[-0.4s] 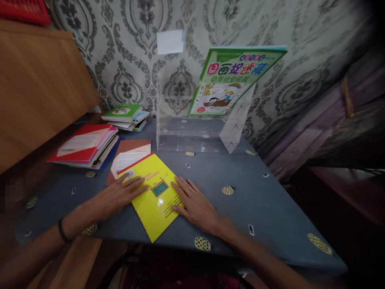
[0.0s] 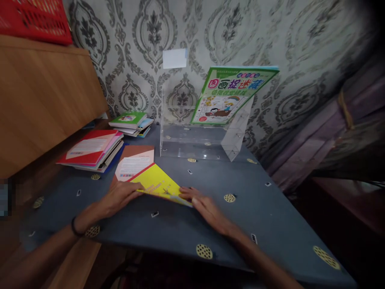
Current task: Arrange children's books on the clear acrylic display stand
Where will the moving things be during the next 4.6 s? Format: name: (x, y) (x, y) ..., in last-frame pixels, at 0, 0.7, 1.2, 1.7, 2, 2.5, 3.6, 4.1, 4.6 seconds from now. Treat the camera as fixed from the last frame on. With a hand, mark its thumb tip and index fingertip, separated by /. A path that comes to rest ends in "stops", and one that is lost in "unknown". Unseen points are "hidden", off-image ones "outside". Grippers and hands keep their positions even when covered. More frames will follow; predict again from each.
yellow math workbook: (159, 185) (171, 198) stops
left hand: (139, 191)/(145, 191) (141, 181)/(138, 188) (147, 183)/(149, 178) (146, 183)/(149, 180) (147, 182)/(149, 181) (173, 170)/(178, 169) (172, 172)/(177, 171) (172, 172)/(177, 171) (157, 175)/(164, 172)
right hand: (190, 198)/(177, 195) (184, 197)/(181, 202) (149, 183)/(147, 174) (153, 177)/(155, 164) (175, 171)/(174, 161) (183, 175)/(176, 166) outside/(134, 239) (193, 264)/(197, 228) (145, 245)/(147, 211)

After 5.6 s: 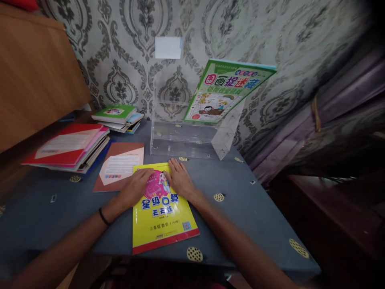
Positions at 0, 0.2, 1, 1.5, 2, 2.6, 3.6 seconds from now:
yellow math workbook: (161, 204) (161, 204) (158, 207) (164, 196) (150, 178) (147, 180) (149, 182)
left hand: (146, 179)/(156, 173) (147, 178)/(155, 172) (144, 189)/(142, 178) (148, 196)/(149, 175) (129, 162)/(140, 161) (130, 163)/(141, 163) (114, 173)/(116, 167)
right hand: (165, 170)/(168, 161) (166, 181)/(171, 169) (174, 221)/(172, 199) (187, 200)/(177, 184) (174, 172)/(174, 171) (168, 173)/(169, 173) (174, 176)/(172, 171)

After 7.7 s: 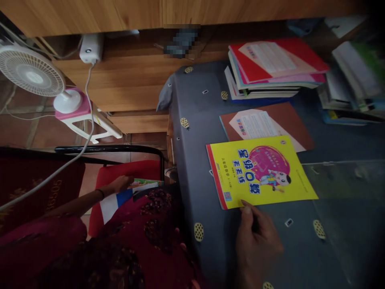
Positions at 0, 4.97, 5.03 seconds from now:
left hand: (130, 183)/(132, 183) (126, 165)/(124, 166) (124, 164)/(123, 165)

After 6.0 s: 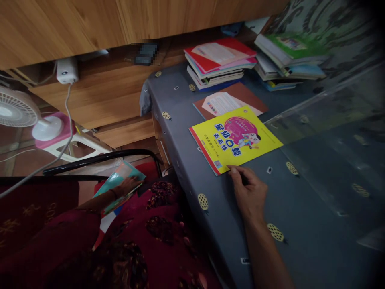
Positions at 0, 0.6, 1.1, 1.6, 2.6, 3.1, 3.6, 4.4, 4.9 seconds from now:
yellow math workbook: (235, 139) (235, 139) (235, 139) (235, 139) (208, 123) (133, 139) (196, 143) (220, 161) (223, 161)
teal illustrated textbook: (119, 184) (118, 189) (113, 163) (249, 129) (259, 196) (264, 194) (254, 201) (225, 220) (214, 209)
left hand: (134, 184)/(142, 181) (131, 185)/(133, 187) (111, 141)/(110, 140) (247, 56)/(219, 65) (220, 113)/(219, 104) (142, 124)/(147, 119) (218, 135)/(219, 121) (238, 162)/(233, 150) (234, 161)/(233, 151)
right hand: (232, 168)/(226, 168) (232, 168)/(226, 168) (232, 169)/(226, 169) (261, 157)/(243, 143) (295, 213)/(299, 197) (307, 215)/(301, 198) (293, 207)/(280, 192) (298, 197)/(266, 180) (291, 196)/(265, 181)

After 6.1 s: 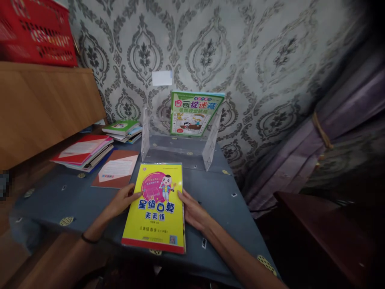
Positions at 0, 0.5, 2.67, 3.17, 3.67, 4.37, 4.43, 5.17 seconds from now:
yellow math workbook: (157, 206) (156, 203) hidden (139, 186) (132, 194) (135, 213) (133, 221) hidden

